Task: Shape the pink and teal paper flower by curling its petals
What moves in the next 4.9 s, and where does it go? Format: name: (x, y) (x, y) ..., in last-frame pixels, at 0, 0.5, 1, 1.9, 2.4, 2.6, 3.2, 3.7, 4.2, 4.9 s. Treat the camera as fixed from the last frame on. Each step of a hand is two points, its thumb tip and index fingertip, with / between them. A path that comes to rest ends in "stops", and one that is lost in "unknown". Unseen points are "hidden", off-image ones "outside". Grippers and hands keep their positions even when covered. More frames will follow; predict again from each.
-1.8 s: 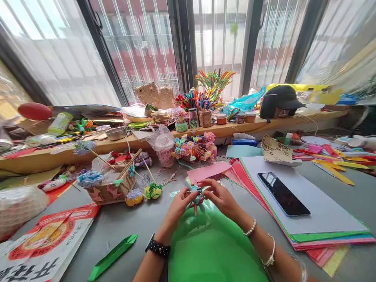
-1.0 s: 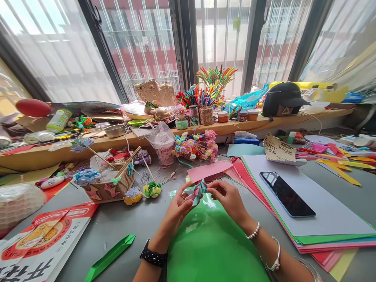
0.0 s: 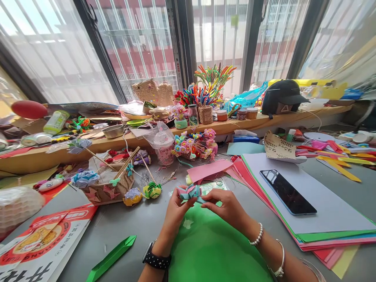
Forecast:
pink and teal paper flower: (192, 193) (192, 193) (193, 193) (191, 196) (183, 202) (186, 201) (190, 205) (188, 193) (191, 190) (192, 193)
left hand: (196, 198)/(189, 190) (197, 198)/(191, 193) (196, 198)/(191, 187) (195, 200)/(193, 192) (185, 200)/(191, 199) (188, 203)/(194, 197) (190, 204)/(193, 190) (190, 195)/(193, 191) (194, 195)/(192, 194) (196, 197)/(191, 196)
right hand: (200, 205)/(201, 202) (204, 201)/(201, 200) (207, 202)/(203, 197) (202, 208)/(201, 202) (205, 211)/(203, 203) (206, 205)/(203, 198) (211, 198)/(206, 196) (208, 200)/(206, 200) (204, 205)/(198, 202) (205, 204)/(201, 206)

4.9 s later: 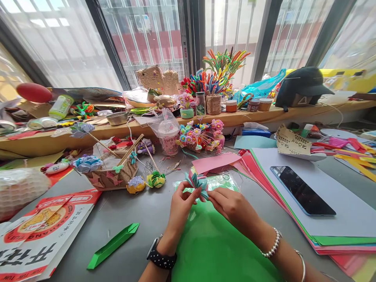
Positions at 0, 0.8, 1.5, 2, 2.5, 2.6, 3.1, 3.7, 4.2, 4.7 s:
pink and teal paper flower: (197, 185) (198, 185) (201, 181) (201, 183) (201, 181) (201, 181) (203, 182) (204, 185) (203, 184) (207, 189)
left hand: (201, 188)/(196, 188) (204, 191)/(197, 189) (199, 189)/(198, 182) (200, 190)/(197, 185) (195, 191)/(197, 180) (191, 188)/(197, 179) (194, 187)/(202, 184) (200, 191)/(199, 183) (201, 188)/(200, 184) (204, 194)/(196, 179)
right hand: (211, 197)/(206, 199) (213, 196)/(207, 195) (219, 189)/(211, 186) (218, 190)/(211, 187) (223, 189)/(214, 185) (223, 189)/(214, 185) (226, 189)/(214, 183) (224, 185)/(214, 179) (214, 198)/(204, 190) (213, 195)/(211, 192)

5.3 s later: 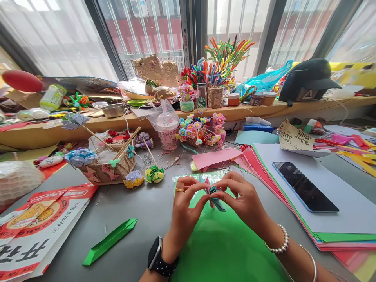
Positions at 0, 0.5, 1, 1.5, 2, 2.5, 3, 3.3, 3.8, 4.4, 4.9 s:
pink and teal paper flower: (211, 192) (212, 189) (207, 190) (206, 186) (209, 186) (212, 175) (204, 178) (200, 178) (201, 173) (200, 176) (204, 184)
left hand: (207, 194)/(208, 187) (207, 194)/(210, 194) (205, 196)/(209, 192) (205, 194)/(207, 194) (206, 197)/(211, 193) (205, 191)/(196, 198) (207, 195)/(206, 188) (206, 197)/(199, 176) (207, 195)/(206, 179) (200, 183)/(199, 175) (200, 189)/(193, 173)
right hand: (213, 192)/(211, 190) (213, 192)/(212, 189) (211, 194)/(205, 185) (214, 192)/(206, 185) (217, 192)/(209, 190) (217, 201)/(206, 194) (218, 206)/(206, 197) (219, 207)/(207, 202) (219, 201)/(208, 195) (218, 194)/(205, 189) (218, 189)/(208, 185)

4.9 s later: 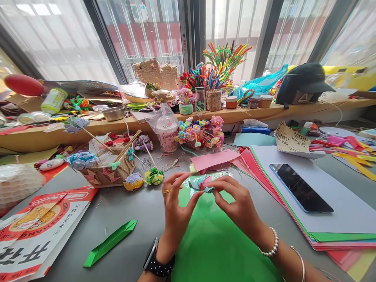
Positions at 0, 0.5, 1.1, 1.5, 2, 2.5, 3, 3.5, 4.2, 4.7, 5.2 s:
pink and teal paper flower: (202, 186) (210, 193) (209, 193) (209, 196) (209, 194) (208, 193) (208, 192) (209, 196) (209, 199) stops
left hand: (199, 190)/(191, 175) (202, 193)/(207, 191) (201, 194)/(208, 191) (202, 195)/(207, 192) (201, 197)/(207, 193) (200, 197)/(207, 193) (202, 197)/(207, 194) (204, 199)/(210, 198) (207, 203)/(210, 209) stops
right hand: (216, 191)/(206, 187) (215, 191)/(206, 189) (213, 193)/(208, 191) (214, 194)/(208, 191) (215, 194)/(208, 191) (213, 195)/(205, 194) (214, 196)/(207, 195) (215, 198)/(208, 199) (217, 200)/(211, 203) (219, 205)/(215, 205) (217, 200)/(214, 204)

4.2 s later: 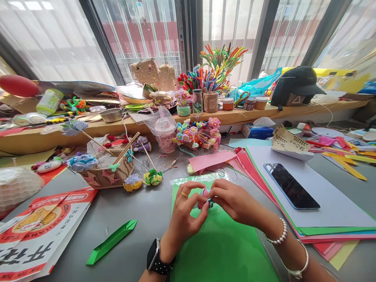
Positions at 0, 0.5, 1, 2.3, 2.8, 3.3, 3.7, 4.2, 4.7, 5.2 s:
pink and teal paper flower: (206, 198) (207, 201) (207, 199) (200, 182) (200, 182) (200, 184) (201, 184) (202, 184) stops
left hand: (204, 202)/(207, 207) (205, 203)/(208, 208) (205, 202)/(208, 208) (205, 195)/(209, 191) (203, 197)/(208, 189) (207, 198)/(211, 196) (206, 197)/(212, 194) (206, 196)/(208, 200) (208, 195)/(209, 199) (205, 192)/(208, 201)
right hand: (214, 199)/(208, 202) (215, 204)/(211, 204) (213, 199)/(211, 203) (211, 194)/(205, 196) (209, 196)/(204, 194) (211, 192)/(205, 196) (210, 192)/(208, 195) (210, 189)/(211, 193) stops

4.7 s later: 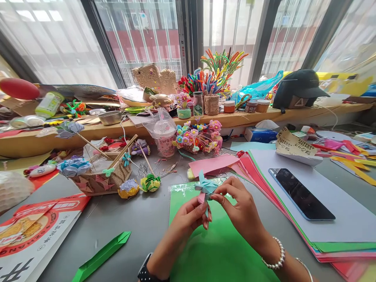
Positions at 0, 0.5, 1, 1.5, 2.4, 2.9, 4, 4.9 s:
left hand: (209, 203)/(211, 208) (207, 200)/(209, 210) (204, 198)/(208, 202) (203, 201)/(210, 197) (207, 204)/(214, 200) (208, 206)/(213, 210) (203, 203)/(205, 214) (203, 205)/(204, 213)
right hand: (214, 193)/(214, 197) (213, 195)/(214, 201) (212, 195)/(214, 194) (212, 201)/(213, 196) (212, 203)/(216, 200) (214, 203)/(216, 202) (216, 200)/(214, 198) (210, 198)/(211, 201)

